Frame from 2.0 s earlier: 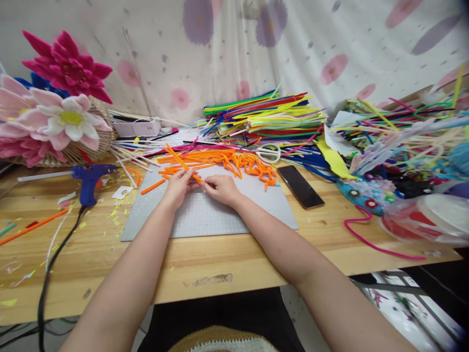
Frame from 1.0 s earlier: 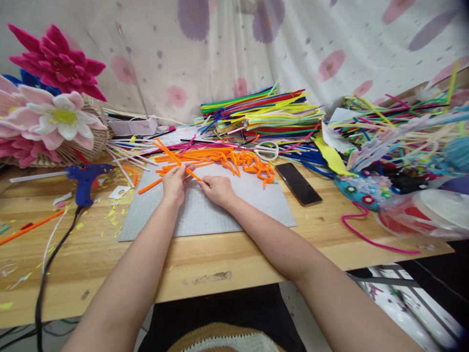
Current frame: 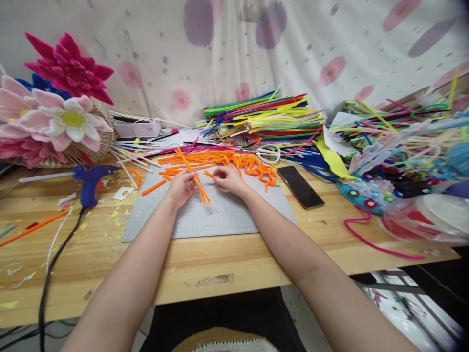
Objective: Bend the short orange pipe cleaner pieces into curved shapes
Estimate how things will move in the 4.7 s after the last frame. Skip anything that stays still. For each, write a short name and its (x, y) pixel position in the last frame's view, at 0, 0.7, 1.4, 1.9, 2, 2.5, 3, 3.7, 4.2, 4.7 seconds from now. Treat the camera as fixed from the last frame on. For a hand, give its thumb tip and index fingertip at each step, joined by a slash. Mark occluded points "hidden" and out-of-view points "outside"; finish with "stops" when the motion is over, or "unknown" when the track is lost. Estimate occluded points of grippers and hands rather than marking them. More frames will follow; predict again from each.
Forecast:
bundle of long orange pipe cleaners: (193, 175) (202, 178) (207, 181) (209, 183) (208, 183) (204, 185) (189, 177) (191, 169) (192, 169) (188, 172)
short orange pipe cleaner piece: (213, 177) (213, 172) (220, 168) (217, 172) (213, 174) (206, 177) hidden hidden hidden hidden
left hand: (197, 173)/(196, 172) (209, 177)/(205, 178) (214, 184)/(210, 175) (215, 186)/(211, 177) (216, 185)/(212, 176) (208, 174)/(205, 173) (188, 166)/(184, 171) (197, 167)/(195, 168) (198, 167)/(194, 168) (189, 164)/(189, 170)
right hand: (215, 180)/(212, 179) (212, 172)/(214, 166) (221, 169)/(222, 161) (217, 173)/(213, 164) (215, 176)/(210, 166) (206, 181)/(199, 169) (206, 190)/(194, 183) (205, 180)/(202, 185) (204, 185)/(204, 187) (200, 185)/(208, 193)

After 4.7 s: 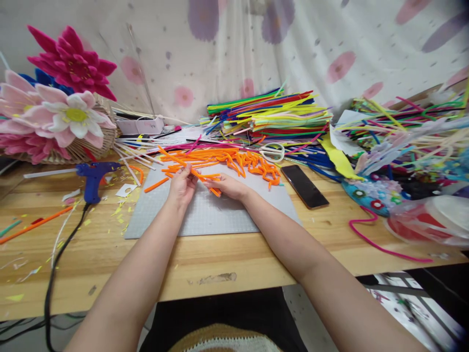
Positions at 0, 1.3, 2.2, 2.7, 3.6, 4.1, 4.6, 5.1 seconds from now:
bundle of long orange pipe cleaners: (191, 170) (199, 164) (186, 165) (186, 164) (182, 162) (163, 160) (151, 161) (188, 158)
short orange pipe cleaner piece: hidden hidden hidden hidden hidden (183, 169) (177, 171) (206, 172)
left hand: (192, 161)/(191, 168) (210, 178)/(213, 169) (207, 168)/(206, 169) (184, 156)/(190, 158) unknown
right hand: (202, 183)/(211, 192) (210, 181)/(212, 180) (203, 176)/(200, 179) (201, 180)/(200, 185) (194, 175)/(190, 183) (180, 182)/(183, 185) (184, 176)/(185, 177) (213, 178)/(211, 177)

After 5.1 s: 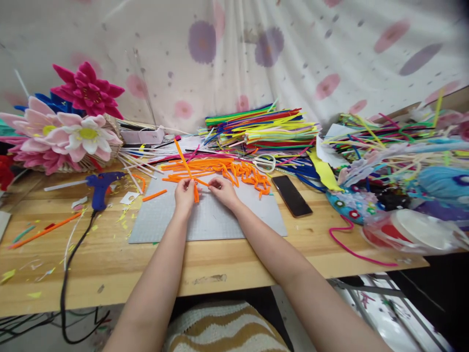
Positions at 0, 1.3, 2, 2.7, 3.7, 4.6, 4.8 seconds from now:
bundle of long orange pipe cleaners: (188, 170) (211, 176) (214, 177) (214, 175) (209, 172) (199, 171) (203, 172)
short orange pipe cleaner piece: (204, 183) (222, 176) (215, 186) (210, 188) (215, 193) (205, 194) hidden
left hand: (195, 179)/(193, 181) (209, 190)/(205, 191) (211, 191)/(206, 192) (210, 187)/(206, 189) (208, 187)/(207, 186) stops
right hand: (210, 188)/(208, 187) (224, 173)/(228, 171) (217, 182)/(218, 177) (214, 185)/(214, 174) (209, 180)/(212, 181) (206, 185)/(206, 181) (209, 185)/(210, 183)

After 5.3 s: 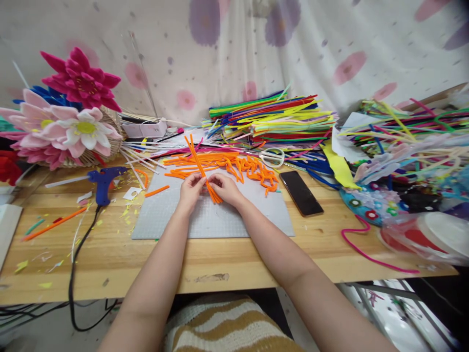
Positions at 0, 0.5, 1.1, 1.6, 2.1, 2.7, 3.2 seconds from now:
bundle of long orange pipe cleaners: (202, 171) (203, 171) (204, 170) (200, 169) (200, 170) (185, 168) (188, 164)
left hand: (208, 178)/(204, 178) (208, 178)/(205, 177) (211, 181)/(207, 178) (207, 178)/(203, 177) (212, 183)/(209, 180) (200, 168)/(201, 172) (202, 164)/(204, 169)
right hand: (212, 185)/(208, 184) (210, 185)/(209, 183) (211, 186)/(212, 183) (209, 185)/(210, 185) (210, 182)/(211, 184) (207, 182)/(206, 186) (200, 178)/(198, 183)

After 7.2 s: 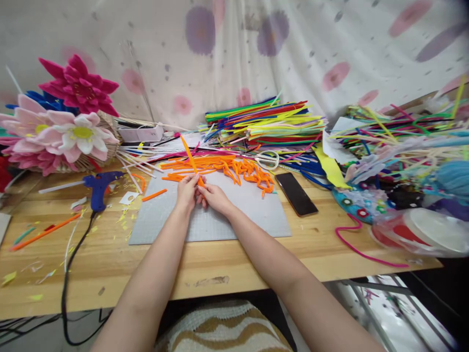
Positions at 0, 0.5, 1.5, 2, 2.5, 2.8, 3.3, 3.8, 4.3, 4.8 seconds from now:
bundle of long orange pipe cleaners: (193, 166) (188, 165) (207, 170) (202, 169) (201, 173) (201, 168) stops
left hand: (199, 174)/(199, 176) (196, 171)/(194, 175) (213, 180)/(213, 180) (211, 179)/(210, 177) (211, 182)/(210, 180) (209, 180)/(208, 177) stops
right hand: (197, 187)/(199, 196) (204, 181)/(208, 196) (213, 179)/(213, 175) (211, 183)/(212, 175) (215, 183)/(214, 175) (211, 184)/(212, 177) (215, 182)/(215, 175) (209, 189)/(209, 180) stops

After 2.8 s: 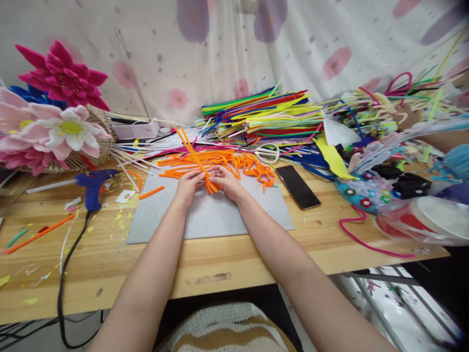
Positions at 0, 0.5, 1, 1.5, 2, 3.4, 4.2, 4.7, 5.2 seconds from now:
bundle of long orange pipe cleaners: (198, 162) (199, 164) (198, 160) (195, 163) (197, 162) (198, 162) (200, 160) (220, 165) (223, 167)
left hand: (207, 174)/(206, 172) (210, 175)/(208, 173) (208, 174)/(206, 174) (205, 174)/(202, 172) (207, 174)/(204, 172) (208, 175)/(206, 173) (205, 170)/(202, 175) (220, 176)/(219, 181) (223, 178)/(223, 182)
right hand: (210, 179)/(210, 171) (213, 177)/(213, 170) (207, 184)/(208, 175) (208, 182)/(209, 174) (208, 185)/(208, 175) (207, 179)/(210, 177) (206, 177)/(211, 180) (214, 167)/(217, 174) (219, 163)/(222, 170)

